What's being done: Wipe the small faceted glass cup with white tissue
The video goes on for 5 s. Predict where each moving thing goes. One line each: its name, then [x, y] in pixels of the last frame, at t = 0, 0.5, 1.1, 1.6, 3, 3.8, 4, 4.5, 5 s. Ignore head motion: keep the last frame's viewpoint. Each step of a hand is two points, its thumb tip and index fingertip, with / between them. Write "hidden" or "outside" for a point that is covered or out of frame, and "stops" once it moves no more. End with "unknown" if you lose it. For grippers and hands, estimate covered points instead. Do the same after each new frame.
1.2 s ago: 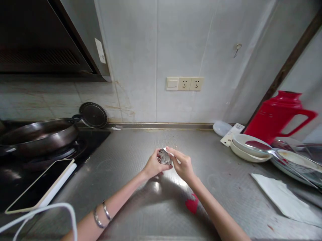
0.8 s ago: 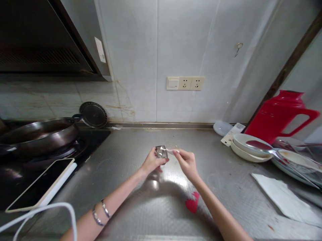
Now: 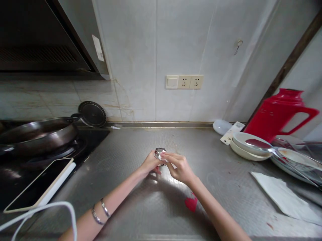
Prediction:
small folded white tissue: [159, 156] [170, 146] [164, 154] [164, 148] [172, 147] [168, 144] [160, 149] stops
left hand: [169, 161]/[163, 155] [171, 165]/[165, 157] [169, 159]/[163, 154] [169, 160]/[167, 154] [171, 169]/[163, 148] unknown
right hand: [166, 162]/[158, 158] [174, 149]/[168, 148] [170, 156]/[164, 155] [170, 153]/[164, 147] [173, 148]/[170, 152] [171, 147]/[166, 145] [164, 150]/[158, 149] [166, 151]/[159, 150] [166, 156]/[157, 151]

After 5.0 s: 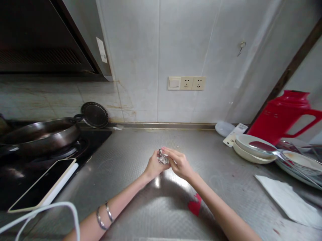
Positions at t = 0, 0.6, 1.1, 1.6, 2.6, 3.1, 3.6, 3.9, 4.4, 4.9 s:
small faceted glass cup: [163, 157] [162, 157] [160, 152] [163, 156] [166, 158] [167, 158] [167, 159] [166, 159] [166, 160] [168, 162]
small folded white tissue: [162, 151] [166, 150] [158, 158] [166, 150] [171, 148] [169, 148] [170, 148] [171, 147] [165, 150] [172, 146]
left hand: [171, 164]/[165, 153] [170, 164]/[164, 154] [166, 161]/[161, 153] [171, 162]/[164, 154] [173, 167]/[167, 154] [174, 174]/[162, 146] [173, 172]/[166, 150] [173, 172]/[165, 150] [175, 172]/[167, 153] [174, 175]/[167, 154]
right hand: [168, 158]/[160, 153] [170, 152]/[163, 151] [165, 164]/[155, 162] [171, 152]/[165, 149] [172, 146]/[167, 147] [166, 154]/[166, 147] [170, 147]/[165, 154] [172, 147]/[171, 152] [171, 154]/[164, 152] [175, 148]/[171, 151]

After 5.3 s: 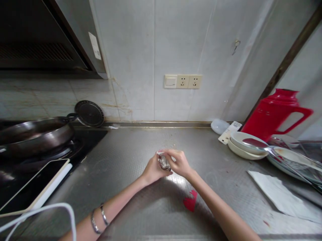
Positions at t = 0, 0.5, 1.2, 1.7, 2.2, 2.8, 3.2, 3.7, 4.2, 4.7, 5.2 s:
small faceted glass cup: [164, 162] [165, 160] [163, 161] [161, 155] [161, 156] [164, 157] [160, 158] [159, 152] stops
small folded white tissue: [160, 153] [165, 147] [158, 152] [157, 158] [164, 148] [164, 148] [159, 153] [163, 154] [162, 148] [166, 151] [162, 144]
left hand: [172, 172]/[167, 156] [172, 173]/[164, 151] [170, 170]/[165, 158] [168, 166]/[163, 152] [170, 165]/[163, 153] [171, 167]/[165, 158] [167, 165]/[165, 157] [167, 160]/[162, 154] [168, 160]/[162, 152] [167, 160]/[162, 152] [169, 164]/[163, 150]
right hand: [166, 155]/[159, 154] [169, 147]/[165, 149] [166, 154]/[160, 153] [163, 161]/[156, 162] [169, 150]/[163, 149] [168, 149]/[163, 149] [167, 158]/[158, 153] [168, 154]/[162, 155] [168, 153]/[162, 149] [171, 152]/[166, 153] [165, 150]/[160, 146]

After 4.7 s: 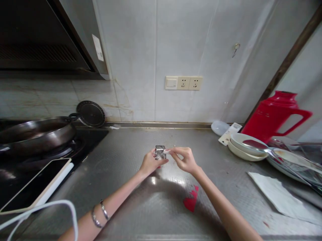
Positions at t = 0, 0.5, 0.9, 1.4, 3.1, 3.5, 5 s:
small faceted glass cup: [160, 153] [161, 154] [162, 154] [161, 157] [163, 160] [162, 158] [162, 155]
small folded white tissue: [167, 151] [163, 144] [165, 143] [163, 147] [163, 152] [161, 148] [166, 145]
left hand: [168, 160]/[163, 152] [169, 164]/[164, 150] [171, 167]/[161, 146] [169, 170]/[162, 148] [171, 170]/[164, 155] [171, 166]/[164, 155] [170, 161]/[164, 156]
right hand: [171, 152]/[167, 153] [165, 150]/[161, 146] [163, 153]/[161, 146] [165, 147]/[161, 152] [168, 151]/[164, 154] [166, 152]/[159, 151] [171, 147]/[166, 146]

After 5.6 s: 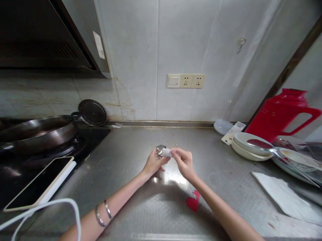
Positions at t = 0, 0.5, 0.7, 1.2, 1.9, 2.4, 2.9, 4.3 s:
small faceted glass cup: [161, 153] [162, 153] [162, 153] [165, 153] [166, 159] stops
small folded white tissue: [167, 153] [164, 143] [162, 143] [165, 142] [169, 143] [164, 151] [165, 149] [160, 151]
left hand: [170, 157]/[164, 152] [170, 156]/[167, 151] [168, 155]/[169, 151] [172, 170]/[162, 141] [173, 171]/[166, 149] [172, 169]/[165, 150] [172, 173]/[168, 155] [172, 170]/[168, 158]
right hand: [172, 150]/[167, 153] [169, 157]/[162, 144] [164, 165]/[162, 143] [163, 156]/[162, 146] [173, 144]/[169, 146] [170, 153]/[164, 154] [170, 149]/[165, 153] [168, 154]/[161, 153]

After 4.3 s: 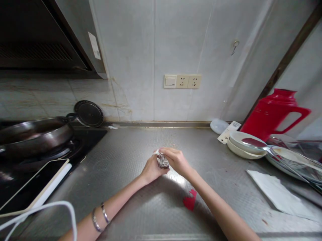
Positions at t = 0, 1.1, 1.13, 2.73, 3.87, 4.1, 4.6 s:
small faceted glass cup: [163, 161] [159, 155] [159, 155] hidden [161, 156] [160, 154] [163, 154]
small folded white tissue: [156, 152] [162, 148] [162, 149] [153, 160] [165, 142] [158, 142] [163, 143]
left hand: [168, 170]/[165, 158] [168, 162]/[159, 151] [167, 162]/[159, 151] unknown
right hand: [165, 154]/[157, 153] [167, 150]/[163, 150] [168, 149]/[164, 149] [161, 164]/[153, 162] [170, 145]/[166, 145] [161, 153]/[159, 144] [164, 147]/[163, 144]

